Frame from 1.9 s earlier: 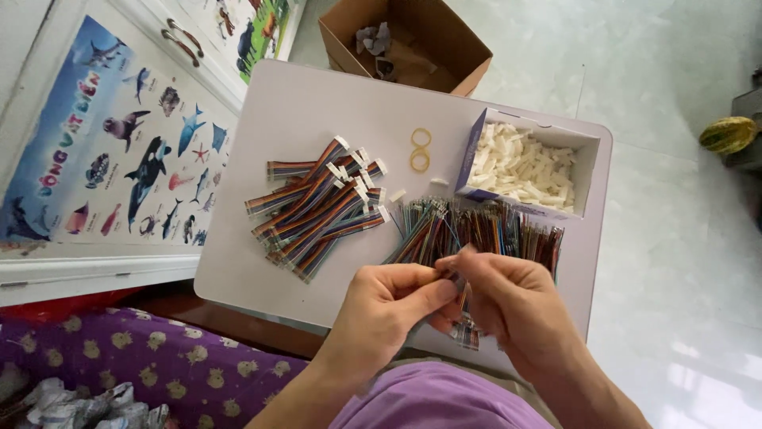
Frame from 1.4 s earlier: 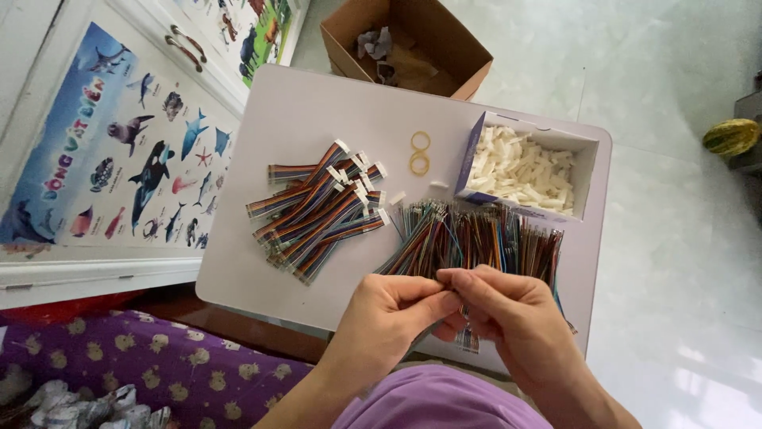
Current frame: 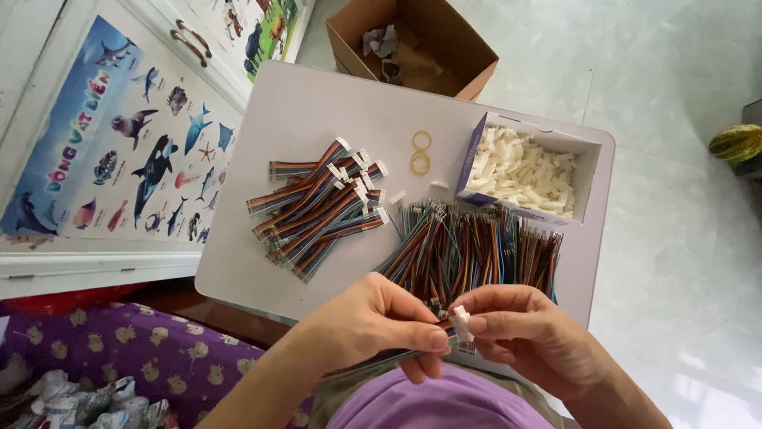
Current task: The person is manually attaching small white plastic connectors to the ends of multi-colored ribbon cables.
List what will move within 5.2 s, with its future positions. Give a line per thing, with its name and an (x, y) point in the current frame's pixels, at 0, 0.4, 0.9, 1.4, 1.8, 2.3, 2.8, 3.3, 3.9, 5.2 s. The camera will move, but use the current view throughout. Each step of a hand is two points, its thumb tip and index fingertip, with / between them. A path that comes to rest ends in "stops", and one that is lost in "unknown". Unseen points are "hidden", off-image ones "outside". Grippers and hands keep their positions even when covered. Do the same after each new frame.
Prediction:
multi-colored ribbon cable: (393, 350) (391, 349) (390, 342) (388, 342) (392, 340) (394, 346) (391, 315) (387, 314) (372, 312) hidden
small white plastic connector: (462, 323) (464, 325) (459, 318) (459, 321) (453, 313) (450, 319) (454, 297) (450, 299) (448, 296) hidden
left hand: (440, 334)/(442, 348) (441, 331)/(441, 345) (439, 332)/(435, 341) (441, 327)/(438, 339) (443, 332)/(438, 341) (434, 325)/(434, 344) (439, 312)/(434, 326) (433, 312)/(423, 304) (433, 315)/(425, 307) (445, 317)/(477, 312)
right hand: (475, 322)/(459, 313) (481, 321)/(461, 310) (471, 315)/(454, 307) (471, 318)/(456, 310) (460, 315)/(450, 310) (455, 324)/(449, 318) (460, 301)/(455, 295) (458, 301)/(450, 296) (458, 299)/(448, 295) (460, 328)/(452, 339)

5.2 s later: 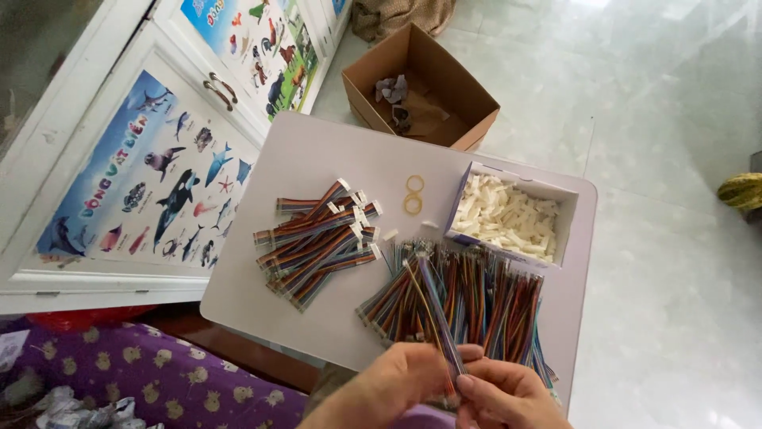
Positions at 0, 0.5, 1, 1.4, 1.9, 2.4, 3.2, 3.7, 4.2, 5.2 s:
multi-colored ribbon cable: (436, 316) (421, 294) (386, 370) (391, 388) (389, 386) (381, 380) (374, 374) (361, 371) (356, 371) (348, 374)
small white plastic connector: hidden hidden hidden hidden hidden hidden hidden hidden (428, 307) (429, 351)
left hand: (451, 361)/(480, 356) (432, 356)/(450, 353) (402, 307)/(416, 315) (422, 345)/(437, 352) (420, 341)/(433, 351) (413, 334)/(428, 341) (410, 332)/(424, 339) (410, 316)/(425, 334) (405, 330)/(415, 344) (405, 361)/(406, 375)
right hand: (464, 373)/(456, 384) (444, 370)/(435, 358) (449, 386)/(434, 384) (454, 305)/(412, 322) (439, 304)/(411, 325) (452, 291)/(405, 314) (441, 311)/(405, 305) (432, 297)/(408, 305) (446, 315)/(427, 296) (442, 347)/(421, 339)

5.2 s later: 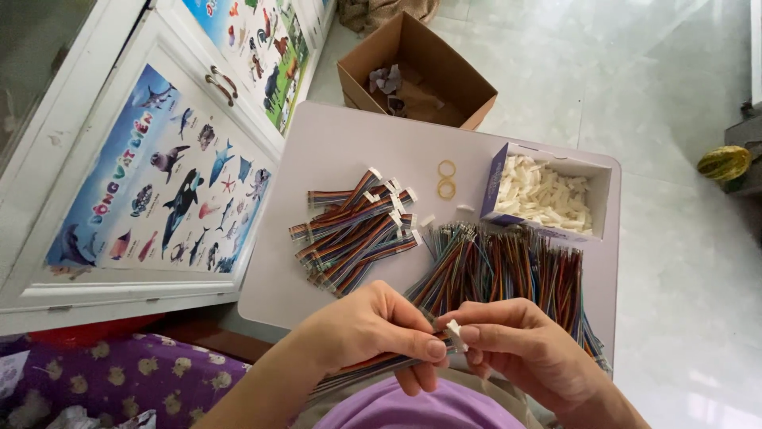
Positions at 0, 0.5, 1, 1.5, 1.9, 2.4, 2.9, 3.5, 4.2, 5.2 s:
multi-colored ribbon cable: (379, 362) (373, 360) (374, 355) (379, 350) (379, 344) (384, 331) (355, 234) hidden hidden hidden
small white plastic connector: (456, 335) (452, 327) (449, 328) (448, 324) (439, 316) (441, 313) hidden hidden hidden hidden
multi-colored ribbon cable: hidden hidden hidden hidden hidden hidden hidden (520, 287) (440, 301) (433, 348)
left hand: (437, 347)/(437, 360) (436, 341)/(434, 352) (435, 342)/(433, 349) (440, 342)/(433, 349) (434, 330)/(436, 342) (431, 328)/(425, 344) (399, 244)/(392, 217) (474, 322)/(470, 319) (428, 236)/(447, 238) (470, 308)/(482, 313)
right hand: (469, 330)/(446, 323) (465, 323)/(445, 315) (462, 320)/(444, 315) (459, 319)/(446, 316) (447, 321)/(437, 318) (445, 319)/(437, 314) (539, 272)/(530, 273) (538, 330)/(527, 346) (459, 363)/(452, 371) (496, 272)/(463, 288)

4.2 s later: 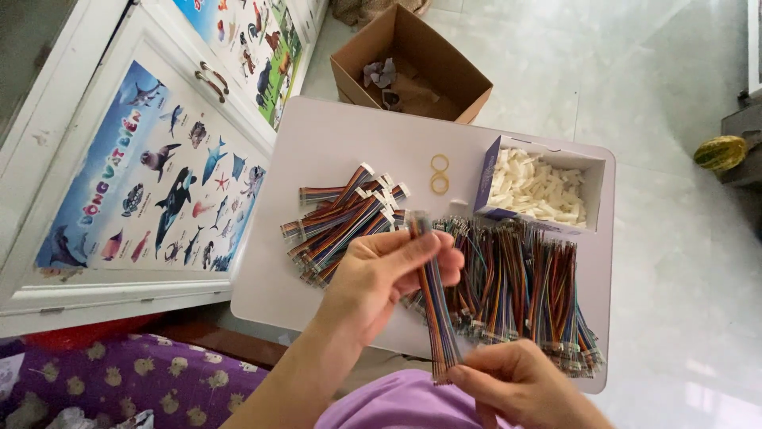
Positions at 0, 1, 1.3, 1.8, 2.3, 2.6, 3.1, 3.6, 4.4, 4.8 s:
multi-colored ribbon cable: (433, 300) (426, 348) (426, 349) (415, 350) (383, 361) (379, 360) (379, 374) (377, 372) stops
small white plastic connector: hidden hidden hidden (486, 310) (466, 316) (454, 306) (463, 341) (461, 342) (460, 339) (459, 334)
left hand: (420, 236)/(439, 237) (462, 308)/(474, 312) (458, 310)/(472, 310) (446, 296)/(465, 310) (424, 317)/(434, 328) (422, 317)/(431, 331) (437, 354)/(436, 368) (440, 355)/(437, 370) (439, 351)/(437, 365) (441, 348)/(439, 360)
right hand: (454, 362)/(448, 370) (489, 271)/(456, 287) (488, 270)/(453, 280) (479, 270)/(445, 283) (466, 317)/(452, 289) (461, 303)/(445, 284) (474, 335)/(450, 319) (475, 338)/(450, 324) (476, 332)/(448, 319) (472, 332)/(446, 317)

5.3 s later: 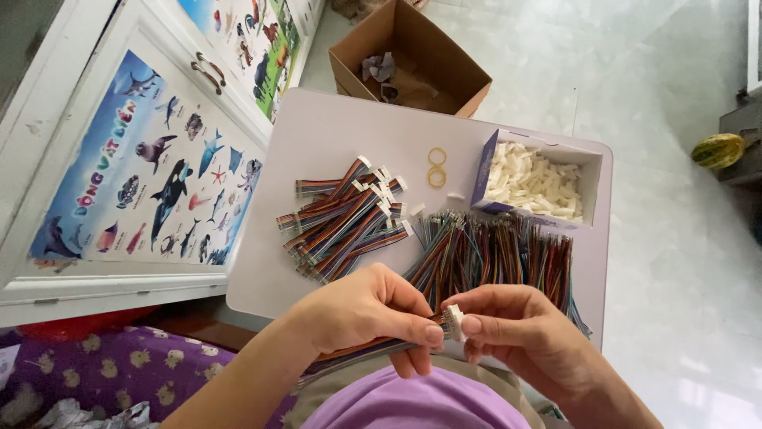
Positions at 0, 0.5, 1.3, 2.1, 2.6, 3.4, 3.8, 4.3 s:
multi-colored ribbon cable: (374, 347) (374, 344) (382, 341) (385, 316) (381, 320) (384, 328) (378, 325) (348, 229)
small white plastic connector: (455, 322) (455, 319) (451, 302) (452, 301) (449, 307) (445, 307) (437, 300) hidden
left hand: (437, 332)/(434, 342) (439, 328)/(434, 340) (440, 311)/(443, 327) (433, 314)/(423, 328) (435, 315)/(426, 321) (435, 321)/(425, 329) (428, 308)/(416, 314) (390, 229)/(371, 191)
right hand: (470, 320)/(451, 309) (466, 318)/(451, 306) (457, 307)/(447, 302) (459, 300)/(451, 294) (456, 305)/(445, 302) (452, 305)/(439, 301) (444, 299)/(432, 295) (556, 197)/(555, 192)

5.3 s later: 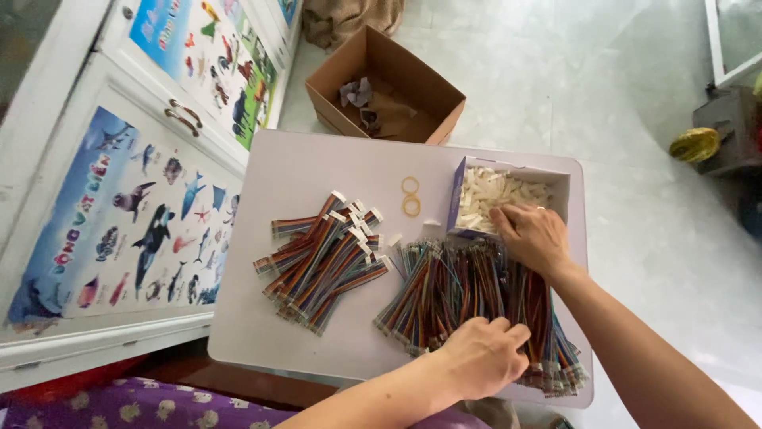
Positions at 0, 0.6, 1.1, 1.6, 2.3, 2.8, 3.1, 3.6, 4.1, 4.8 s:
multi-colored ribbon cable: hidden (460, 295) (415, 292) (433, 274) (371, 344) (373, 386) (370, 389) (363, 388) (359, 391) (351, 381)
handful of white plastic connectors: (524, 218) (531, 206) (522, 243) (455, 376) (451, 363) (448, 351) (448, 351) (451, 354) (450, 359) (435, 347)
left hand: (510, 377)/(511, 364) (425, 319)/(435, 305) (415, 331)/(424, 339) (412, 325)/(426, 320) (374, 290)/(390, 290) (403, 330)/(416, 337) (401, 329)/(413, 340) (396, 331)/(407, 337) (394, 334)/(405, 342) (385, 324)/(401, 331)
right hand: (494, 212)/(497, 215) (535, 176)/(527, 187) (515, 207)/(507, 216) (421, 336)/(415, 357) (426, 377)/(412, 376) (403, 301)/(388, 314) (412, 294)/(388, 316) (414, 292)/(394, 319) (413, 299)/(390, 320) (417, 305)/(398, 319)

